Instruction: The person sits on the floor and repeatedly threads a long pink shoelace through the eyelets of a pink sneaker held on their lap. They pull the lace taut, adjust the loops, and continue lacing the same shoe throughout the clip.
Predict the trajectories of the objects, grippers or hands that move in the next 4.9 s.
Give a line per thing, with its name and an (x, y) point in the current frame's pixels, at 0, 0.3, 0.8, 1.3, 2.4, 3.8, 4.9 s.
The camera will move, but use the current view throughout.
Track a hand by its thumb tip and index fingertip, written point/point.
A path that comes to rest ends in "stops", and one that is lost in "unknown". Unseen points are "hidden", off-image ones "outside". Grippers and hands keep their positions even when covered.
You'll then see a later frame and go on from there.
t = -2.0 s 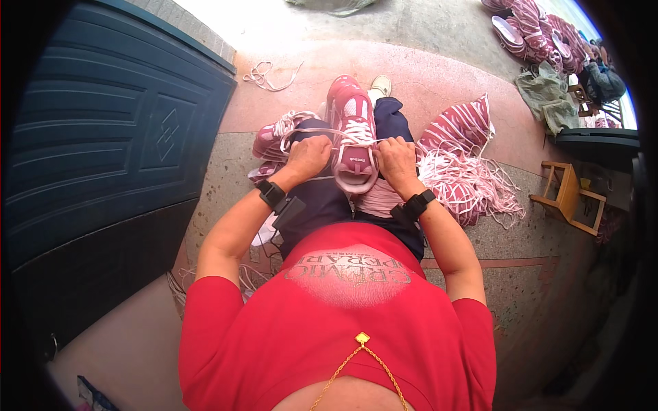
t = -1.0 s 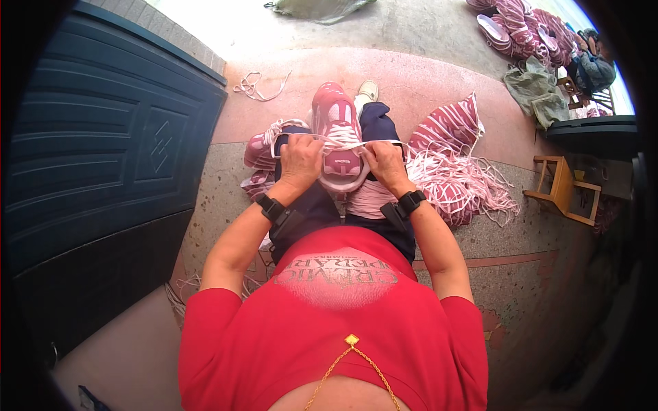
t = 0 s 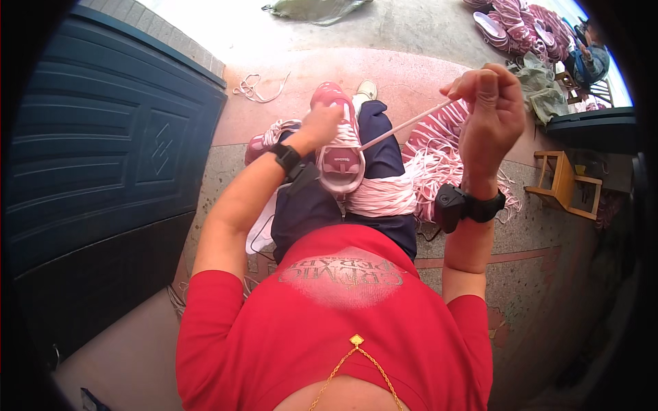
pale pink shoelace: (349, 140) (341, 136) (341, 136) (343, 136) (340, 128) (339, 142) (342, 137)
left hand: (343, 128)/(342, 120) (320, 136)/(324, 122) (308, 137)/(312, 125) (309, 134)/(313, 123) (319, 78)/(324, 84) (314, 155)/(314, 157) (336, 156)/(337, 155)
right hand: (487, 74)/(480, 66) (359, 131)/(358, 140) (326, 155)/(329, 153) (320, 163)/(321, 160) (457, 57)/(448, 60) (489, 140)/(480, 131) (372, 158)/(372, 158)

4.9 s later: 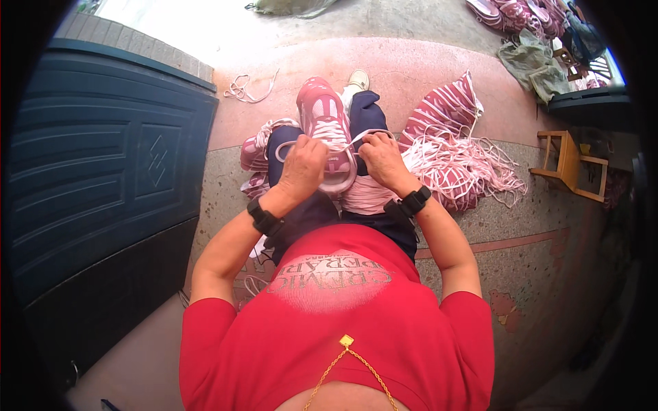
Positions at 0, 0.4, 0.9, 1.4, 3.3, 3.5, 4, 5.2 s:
pink sneaker upper: (331, 141) (332, 138) (331, 137) (330, 144) (293, 154) (293, 154) (293, 154) hidden
pink sneaker upper: hidden hidden hidden hidden (273, 224) (259, 211) (246, 138) (313, 146)
left hand: (325, 157)/(325, 155) (344, 164)/(350, 161) (347, 155)/(346, 155) (330, 96)/(330, 95) (266, 248)/(274, 249) (235, 223)/(238, 223) (215, 143)/(218, 133) (299, 171)/(310, 157)
right hand: (365, 154)/(364, 153) (361, 152)/(360, 149) (354, 147)/(351, 143) (367, 188)/(366, 186) (365, 143)/(362, 138) (360, 150)/(355, 144) (249, 181)/(265, 173) (452, 137)/(448, 130)

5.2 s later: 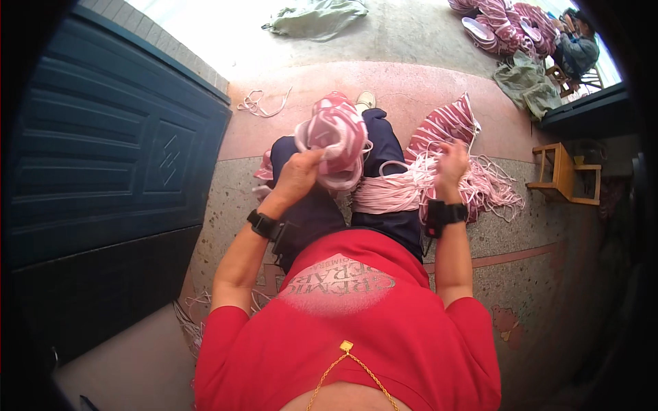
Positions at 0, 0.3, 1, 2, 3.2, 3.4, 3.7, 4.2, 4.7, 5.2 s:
pink sneaker upper: (331, 144) (334, 146) (339, 136) (344, 143) stops
pale pink shoelace: (416, 166) (382, 197) (354, 179) (359, 157) (347, 132) (345, 131) (343, 131) (343, 132) (347, 126) (340, 118)
left hand: (317, 167)/(328, 154) (314, 175)/(323, 165) (339, 189)/(344, 178) (335, 164)/(326, 163) (333, 165)/(335, 158) (331, 130)/(331, 127) (338, 132)/(337, 124) (336, 134)/(338, 120) (341, 134)/(344, 121) (95, 189)/(98, 185)
right hand: (454, 143)/(450, 138) (379, 182)/(373, 182) (350, 151)/(363, 143) (359, 161)/(362, 153) (358, 136)/(361, 140) (357, 135)/(361, 136) (353, 137)/(354, 135) (347, 135)/(349, 131) (349, 132)/(348, 124) (538, 131)/(531, 124)

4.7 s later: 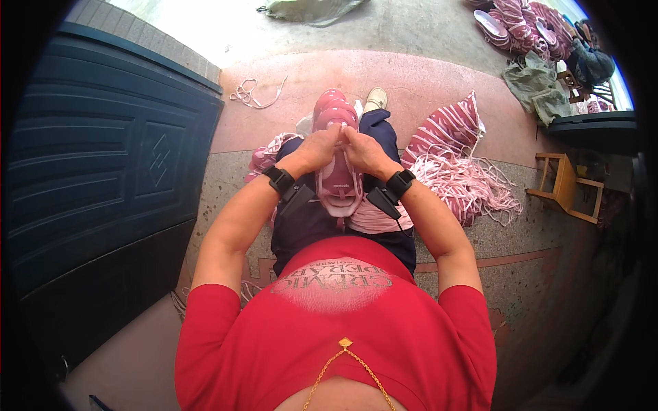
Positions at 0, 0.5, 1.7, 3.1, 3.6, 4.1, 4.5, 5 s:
pale pink shoelace: (341, 137) (331, 158) (357, 155) (354, 146) (349, 144) (347, 142) (350, 143) (356, 176)
left hand: (335, 145)/(338, 131) (86, 209)/(88, 203) (109, 162)/(109, 154) (343, 148)/(343, 152) (346, 140)/(348, 142) (341, 141)/(340, 139) (343, 147)/(340, 147) (350, 150)/(343, 149)
right hand: (344, 144)/(343, 135) (548, 168)/(542, 157) (593, 192)/(593, 179) (375, 152)/(371, 154) (356, 144)/(357, 147) (354, 140)/(357, 140) (348, 160)/(357, 147) (354, 156)/(355, 150)

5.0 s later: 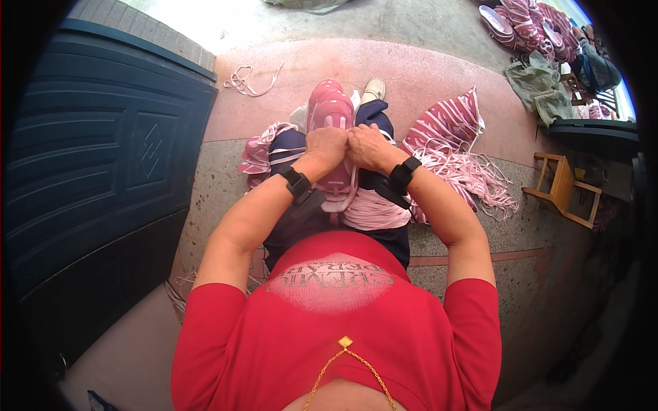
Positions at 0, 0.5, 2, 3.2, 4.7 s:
pale pink shoelace: (352, 170) (350, 134) (333, 123) (344, 132) (335, 146)
left hand: (346, 143)/(339, 142) (343, 148)/(342, 144) (325, 136)/(323, 135) (319, 147)/(322, 144) (326, 161)/(333, 149)
right hand: (349, 150)/(351, 143) (351, 148)/(352, 144) (337, 124)/(343, 129) (328, 148)/(331, 149) (336, 149)/(335, 139)

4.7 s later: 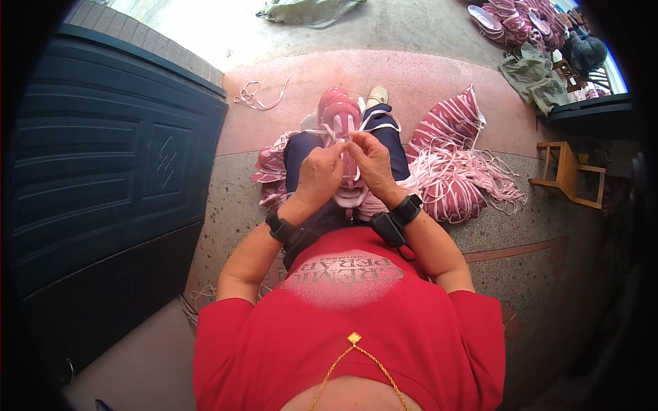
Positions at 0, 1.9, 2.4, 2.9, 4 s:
pale pink shoelace: (345, 141) hidden (469, 83) (444, 163) (351, 167)
left hand: (338, 154)/(344, 144) (339, 123)/(341, 120) (366, 124)/(369, 127) (367, 210)/(363, 208) (354, 131)/(348, 130)

